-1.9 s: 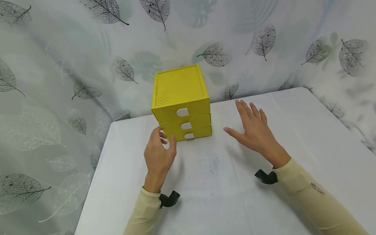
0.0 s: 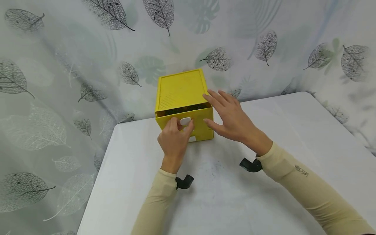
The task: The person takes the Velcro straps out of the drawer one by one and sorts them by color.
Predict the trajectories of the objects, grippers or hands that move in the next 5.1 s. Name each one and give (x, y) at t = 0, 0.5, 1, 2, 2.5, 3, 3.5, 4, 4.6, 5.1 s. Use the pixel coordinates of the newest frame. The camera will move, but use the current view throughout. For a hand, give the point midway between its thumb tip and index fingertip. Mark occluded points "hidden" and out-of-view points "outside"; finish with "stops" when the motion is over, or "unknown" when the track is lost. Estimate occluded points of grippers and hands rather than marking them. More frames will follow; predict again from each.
yellow plastic drawer: (185, 116) (185, 122) (185, 127) (185, 135) stops
smaller green Velcro roll: hidden (197, 124) (197, 124) (197, 124) (197, 124) (197, 153) (194, 152) (194, 149) (191, 136) (196, 128)
left hand: (188, 124) (188, 135) (190, 146) (191, 162) (194, 168) stops
right hand: (206, 108) (204, 112) (204, 113) (201, 136) (204, 151) (203, 153) (203, 153) (201, 150) (199, 138) (204, 129)

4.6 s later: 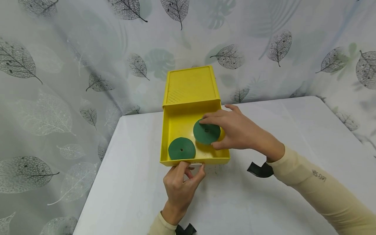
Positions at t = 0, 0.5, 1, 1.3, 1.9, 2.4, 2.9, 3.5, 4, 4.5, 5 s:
smaller green Velcro roll: (207, 131) (214, 123) (225, 119) (233, 115) (244, 109) (245, 109) (245, 110) (244, 113) (243, 118) (243, 121) (242, 124)
right hand: (208, 135) (214, 127) (224, 122) (232, 118) (243, 111) (244, 110) (244, 112) (244, 114) (243, 118) (243, 121) (244, 124)

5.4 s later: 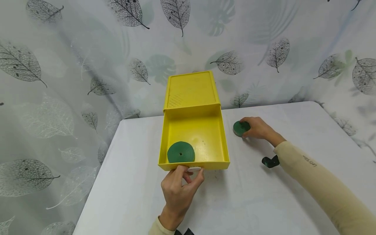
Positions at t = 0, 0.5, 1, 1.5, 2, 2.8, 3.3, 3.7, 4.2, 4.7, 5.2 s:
right hand: (243, 129) (243, 128) (245, 118) (238, 114) (227, 116) (213, 125) (202, 136) (195, 144) (191, 148) (184, 153) (182, 155)

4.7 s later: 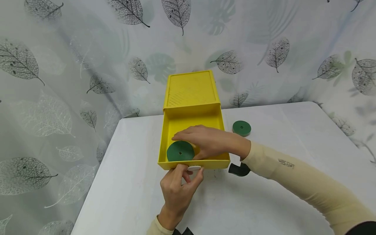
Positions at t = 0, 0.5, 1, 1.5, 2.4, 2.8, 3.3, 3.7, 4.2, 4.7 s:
larger green Velcro roll: (180, 153) (180, 153) (180, 151) (179, 146) (182, 140) (183, 136) (188, 131) (195, 128) (199, 125) (207, 120)
right hand: (184, 152) (182, 154) (181, 154) (181, 148) (184, 142) (186, 138) (190, 132) (197, 129) (202, 126) (208, 121)

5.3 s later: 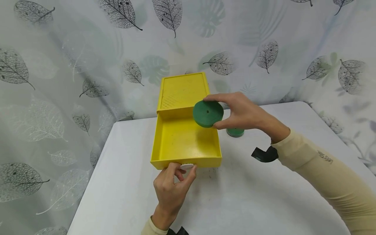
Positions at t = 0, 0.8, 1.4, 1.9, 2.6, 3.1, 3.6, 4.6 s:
yellow plastic drawer: (186, 138) (186, 138) (186, 137) (186, 137) (186, 135) (186, 133) (186, 132) (186, 129)
larger green Velcro roll: (208, 113) (217, 110) (224, 110) (229, 109) (236, 109) (242, 108) (247, 109) (253, 112)
left hand: (190, 168) (190, 168) (190, 167) (190, 167) (190, 164) (190, 161) (190, 158) (189, 150)
right hand: (210, 114) (220, 111) (226, 111) (231, 110) (237, 111) (244, 109) (250, 109) (255, 112)

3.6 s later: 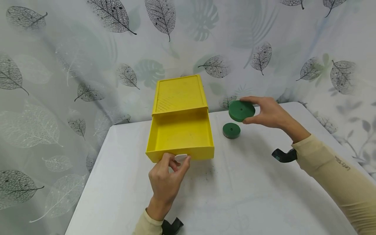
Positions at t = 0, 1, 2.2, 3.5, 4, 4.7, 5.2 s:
yellow plastic drawer: (180, 135) (181, 132) (181, 128) (181, 125) (181, 124) (181, 122) (180, 120)
larger green Velcro roll: (241, 110) (248, 113) (252, 117) (254, 123) (253, 125) (252, 127) (251, 128)
left hand: (184, 160) (184, 153) (185, 144) (185, 136) (184, 133) (182, 130) (181, 129)
right hand: (244, 111) (250, 114) (254, 117) (256, 123) (255, 125) (254, 127) (254, 128)

